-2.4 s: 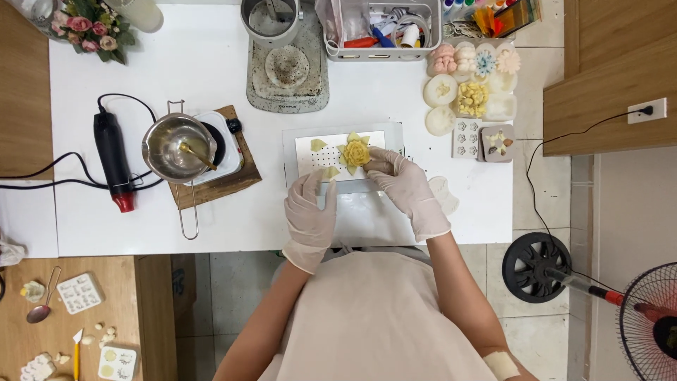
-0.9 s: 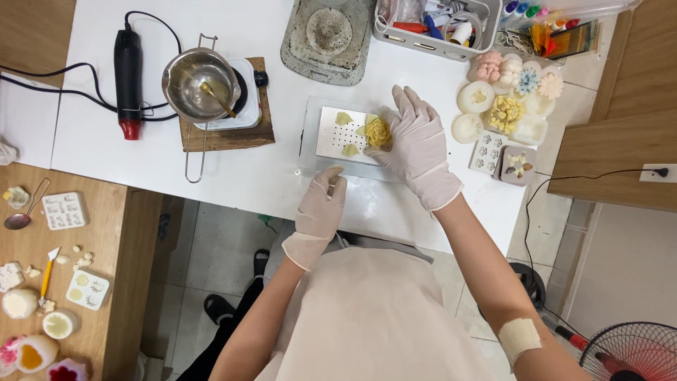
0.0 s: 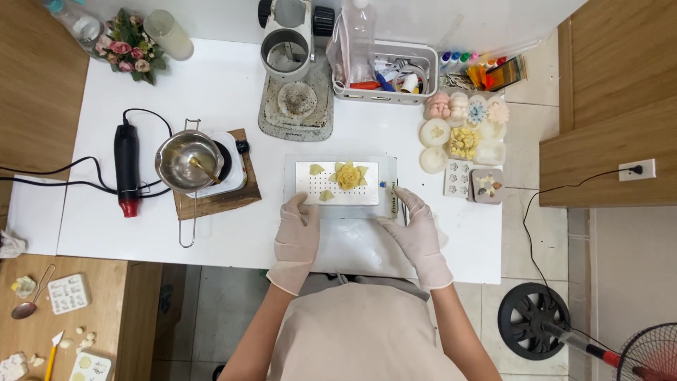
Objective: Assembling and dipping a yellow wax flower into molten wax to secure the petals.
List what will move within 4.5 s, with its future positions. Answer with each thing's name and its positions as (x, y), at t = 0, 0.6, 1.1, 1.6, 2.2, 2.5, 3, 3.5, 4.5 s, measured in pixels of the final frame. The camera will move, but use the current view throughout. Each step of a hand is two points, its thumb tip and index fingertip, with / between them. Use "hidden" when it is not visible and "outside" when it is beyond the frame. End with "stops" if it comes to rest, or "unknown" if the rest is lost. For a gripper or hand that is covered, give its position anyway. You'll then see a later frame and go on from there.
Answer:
small wax leaf: (327, 196) (327, 196) (327, 196) (327, 196) (327, 196) (314, 192) (302, 184) (272, 167) (249, 173)
white silicone leaf mold: (441, 237) (441, 237) (441, 237) (441, 237) (420, 222) (421, 221) (429, 229) (337, 220) (297, 205)
left hand: (317, 211)/(305, 196) (370, 259)/(338, 278) (195, 316)/(146, 351) (260, 222)/(258, 215) (322, 201)/(311, 183) (321, 199)/(312, 187) (308, 191)/(298, 178) (279, 173)/(267, 158) (250, 176)/(242, 164)
right hand: (380, 222)/(397, 191) (375, 217)/(378, 201) (309, 229)/(307, 212) (401, 228)/(420, 219) (410, 235)/(440, 219) (413, 235)/(438, 218) (427, 227)/(444, 220) (354, 223)/(351, 224) (314, 204)/(313, 198)

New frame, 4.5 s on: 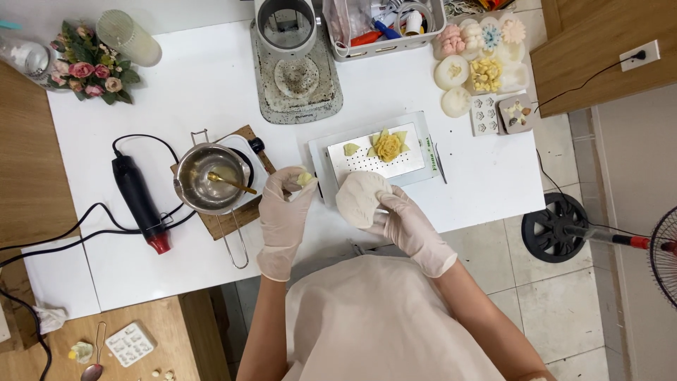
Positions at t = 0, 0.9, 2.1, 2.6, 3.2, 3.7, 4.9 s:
small wax leaf: (305, 179) (318, 189) (385, 189) (415, 165) hidden hidden hidden
white silicone leaf mold: (363, 199) (362, 194) (358, 180) (358, 180) (358, 180) (358, 180) (349, 177)
left hand: (315, 183)/(301, 172) (325, 193)/(318, 182) (389, 195)/(383, 177) (402, 200)/(393, 167) (203, 233)/(202, 230) (336, 214)/(338, 221) (329, 185)/(330, 191)
right hand: (383, 193)/(375, 187) (376, 195)/(382, 186) (398, 191)/(392, 176) (423, 164)/(422, 155) (424, 159)/(433, 152) (343, 156)/(345, 140) (385, 174)/(376, 125)

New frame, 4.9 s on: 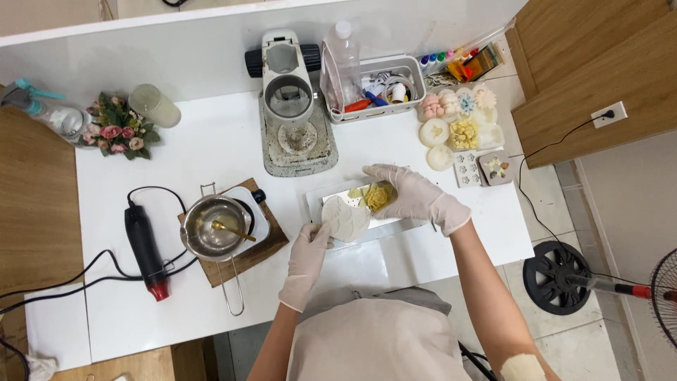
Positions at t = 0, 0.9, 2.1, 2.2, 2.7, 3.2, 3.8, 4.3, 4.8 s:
yellow wax flower: (377, 197) (395, 194) (390, 189) stops
small wax leaf: (355, 193) (355, 193) (388, 214) (387, 211) (380, 212) stops
steel melting pot: (216, 228) (216, 228) (216, 228) (216, 228) (222, 226) (237, 220) (262, 216) (274, 214) (283, 215)
small gold spoon: (234, 231) (234, 231) (234, 231) (234, 231) (226, 229) (221, 213) (273, 218) (297, 215) (299, 229)
left hand: (327, 225)/(328, 231) (332, 216)/(326, 202) (301, 226)/(288, 206) (253, 245)/(236, 234) (214, 258)/(257, 269) (231, 261)/(258, 282) (257, 264)/(277, 283) (270, 264)/(288, 282) (278, 265)/(295, 284)
right hand: (376, 212)/(367, 170) (389, 211)/(375, 174) (388, 217)/(399, 213) (385, 219)/(396, 212) (246, 236)/(254, 223) (256, 212)/(250, 209) (321, 218)/(313, 220) (344, 219)/(334, 220) (345, 214)/(335, 219)

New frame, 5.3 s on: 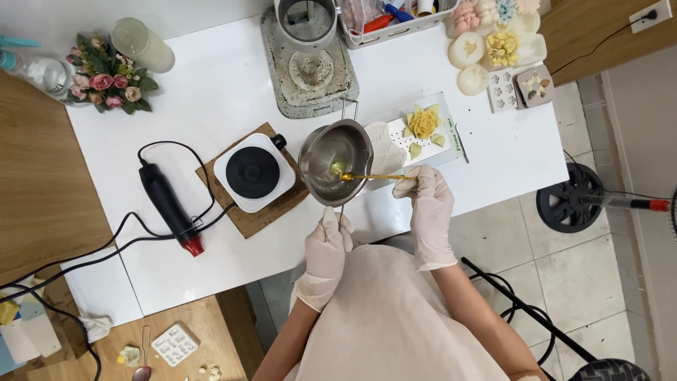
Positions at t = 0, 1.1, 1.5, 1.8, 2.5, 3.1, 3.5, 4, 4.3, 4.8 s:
steel melting pot: (336, 163) (316, 158) (318, 158) (319, 158) (319, 158) (317, 159) (320, 158) (321, 156) stops
small gold spoon: (373, 177) (396, 153) (394, 152) (395, 153) (398, 149) (394, 148) (390, 153) (388, 152) (362, 162) (364, 160)
left hand: (330, 210)/(349, 231) (315, 202)/(335, 224) (316, 203)/(337, 223) (317, 203)/(337, 225) (317, 204)/(338, 224) (316, 204)/(336, 222) (317, 201)/(337, 222) (318, 203)/(337, 222) (322, 201)/(340, 221) (324, 202)/(339, 222)
right hand: (426, 168)/(408, 176) (443, 153)/(426, 157) (438, 154)/(425, 158) (435, 156)/(423, 159) (438, 151)/(426, 153) (431, 152)/(422, 154) (425, 155)/(418, 158) (423, 157)/(416, 159) (402, 159)/(392, 163) (412, 149)/(396, 157)

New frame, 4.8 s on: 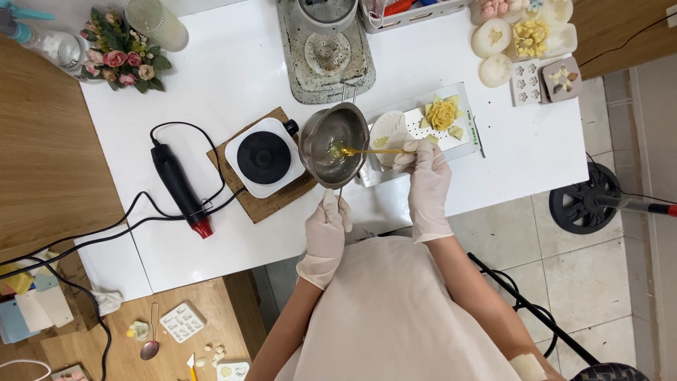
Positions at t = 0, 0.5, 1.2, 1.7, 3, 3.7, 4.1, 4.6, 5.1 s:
steel melting pot: (334, 146) (332, 146) (331, 147) (318, 146) (251, 160) (245, 159) stops
small gold spoon: (374, 151) (407, 146) (398, 145) (351, 141) (282, 148) (268, 147) (279, 150) (286, 147) (288, 146)
left hand: (331, 193)/(347, 213) (329, 192)/(346, 214) (326, 194)/(344, 214) (315, 198)/(334, 218) (248, 200)/(282, 217) (325, 193)/(319, 187) (443, 150)/(434, 138) (425, 144)/(432, 130) (438, 148)/(436, 136)
right hand: (424, 142)/(408, 149) (456, 149)/(442, 153) (451, 146)/(435, 150) (394, 143)/(384, 145) (322, 122)/(312, 133) (299, 121)/(290, 129) (307, 123)/(296, 134) (312, 122)/(304, 132) (314, 121)/(305, 132)

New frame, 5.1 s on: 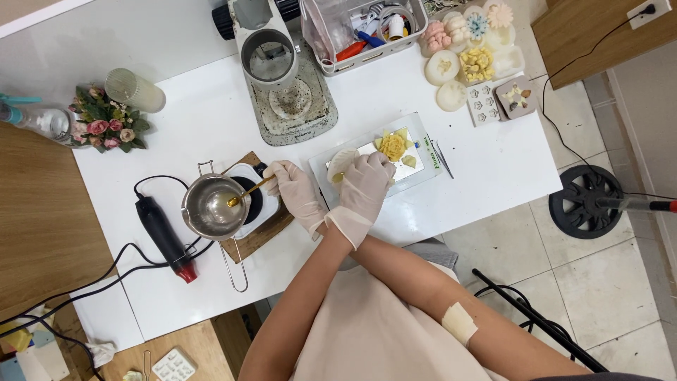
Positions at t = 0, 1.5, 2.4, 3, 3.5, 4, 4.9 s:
small wax leaf: hidden (198, 221) (208, 214) (209, 216) (218, 214) stops
small gold spoon: (252, 189) (245, 188) (249, 186) (238, 192) (236, 194) (236, 194) (219, 201)
left hand: (390, 181)/(387, 171) (198, 225)/(196, 218) (203, 219)/(210, 213) (205, 215)/(217, 224) (215, 215)/(222, 220) stops
right hand: (274, 165)/(267, 176) (274, 161)/(268, 172) (277, 160)/(271, 171) (270, 162)/(263, 174) (267, 162)/(260, 176) (265, 164)/(260, 178) (245, 180)/(243, 188)

